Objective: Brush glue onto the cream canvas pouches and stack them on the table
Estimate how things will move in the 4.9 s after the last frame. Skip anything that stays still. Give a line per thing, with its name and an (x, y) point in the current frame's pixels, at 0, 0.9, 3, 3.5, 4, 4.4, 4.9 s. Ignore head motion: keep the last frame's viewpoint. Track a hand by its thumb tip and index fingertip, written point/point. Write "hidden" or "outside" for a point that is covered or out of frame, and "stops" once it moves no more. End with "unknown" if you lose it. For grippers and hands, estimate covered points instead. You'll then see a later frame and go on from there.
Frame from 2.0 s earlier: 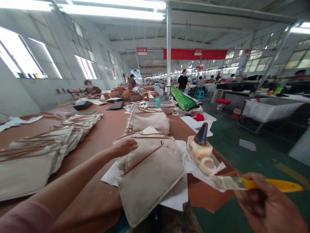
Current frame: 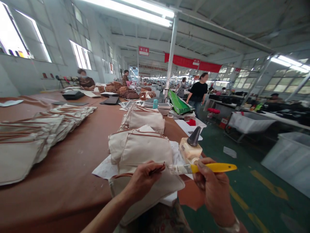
yellow-handled glue brush: (202, 168) (227, 167) hidden hidden (246, 184) (236, 176) (234, 186)
cream canvas pouch: (145, 193) (159, 183) (15, 174) stops
cream canvas pouch: (145, 150) (145, 150) (145, 150) (148, 150) (156, 157) (161, 184) (154, 200)
left hand: (161, 175)/(164, 177) (168, 169)/(171, 169) (58, 128)/(62, 124) (159, 137)/(156, 137) (165, 145)/(164, 147) (168, 168)/(168, 167) (161, 178)/(161, 175)
right hand: (198, 162)/(198, 165) (226, 161)/(222, 166) unknown

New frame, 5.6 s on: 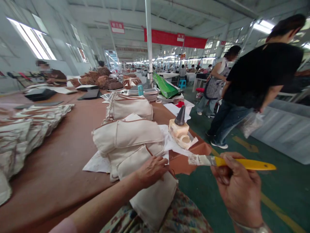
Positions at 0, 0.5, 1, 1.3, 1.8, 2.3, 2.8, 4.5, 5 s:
yellow-handled glue brush: (229, 162) (258, 171) (267, 187) (229, 183) (187, 174) (197, 169) (214, 160) hidden (188, 139)
cream canvas pouch: (150, 190) (152, 184) (147, 201) (145, 200) (150, 197) (155, 192) (126, 194) (136, 167) (142, 166)
left hand: (166, 180)/(168, 172) (147, 178)/(146, 180) (143, 192)/(149, 189) (147, 183)/(154, 173) (159, 175)/(163, 175) (161, 170)/(164, 173) (157, 180)/(159, 179) (127, 143)/(128, 143) (151, 139)/(150, 141)
right hand: (223, 155)/(226, 161) (256, 166)/(257, 173) (262, 179)/(265, 187) (221, 175)/(223, 180) (181, 169)/(182, 170) (184, 164)/(182, 166) (204, 154)/(205, 158) unknown

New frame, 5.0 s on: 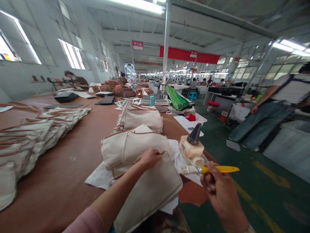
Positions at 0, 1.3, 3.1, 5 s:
yellow-handled glue brush: (211, 170) (228, 176) hidden hidden
cream canvas pouch: (149, 189) (166, 224) hidden hidden
cream canvas pouch: (146, 142) (146, 142) (146, 142) (145, 150)
left hand: (161, 157)/(160, 159) (184, 198)/(179, 205) outside (131, 135)/(130, 132)
right hand: (208, 165)/(211, 171) (220, 171)/(218, 175) unknown

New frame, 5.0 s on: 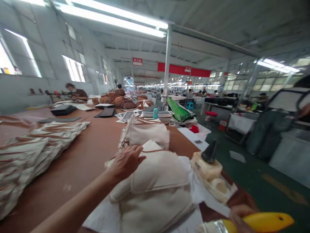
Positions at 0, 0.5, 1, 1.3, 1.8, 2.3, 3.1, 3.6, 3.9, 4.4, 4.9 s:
yellow-handled glue brush: hidden hidden outside (300, 227) (283, 218) outside outside outside outside (255, 214) (263, 209)
cream canvas pouch: (157, 172) (164, 163) (170, 188) (175, 216) (182, 230) (171, 232) (182, 232) (169, 223) outside outside outside
left hand: (143, 155)/(141, 151) (172, 148)/(167, 150) (185, 171)/(181, 172) (203, 217)/(205, 211) outside outside outside (178, 164)/(166, 185) (151, 187)/(146, 195) (184, 204)/(183, 197) outside

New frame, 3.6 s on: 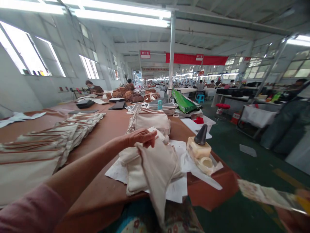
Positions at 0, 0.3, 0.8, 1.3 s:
yellow-handled glue brush: (239, 188) (225, 178) (208, 166) (212, 162)
cream canvas pouch: (156, 173) (140, 189) (153, 191) (166, 203)
left hand: (158, 133)/(153, 148) (148, 155)/(144, 160) (167, 164)/(169, 162) (181, 181)/(185, 181)

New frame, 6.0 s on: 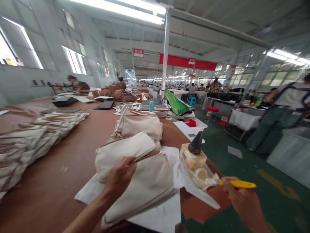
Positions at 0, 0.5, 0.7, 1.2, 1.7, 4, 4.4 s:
yellow-handled glue brush: (230, 184) (244, 194) (233, 191) (212, 176) (211, 182) hidden (224, 200)
cream canvas pouch: (143, 186) (145, 183) (147, 184) (158, 211) (158, 231) (135, 228) (139, 221)
left hand: (136, 164)/(138, 161) (157, 154)/(155, 156) (159, 155)/(159, 157) (170, 180)/(169, 186) (175, 198)/(174, 207) (138, 179)/(132, 181) (163, 182)/(159, 186)
right hand: (222, 181)/(222, 183) (236, 188)/(239, 195) (229, 186)/(230, 190) (205, 169)/(203, 173) (209, 176)/(207, 180) unknown

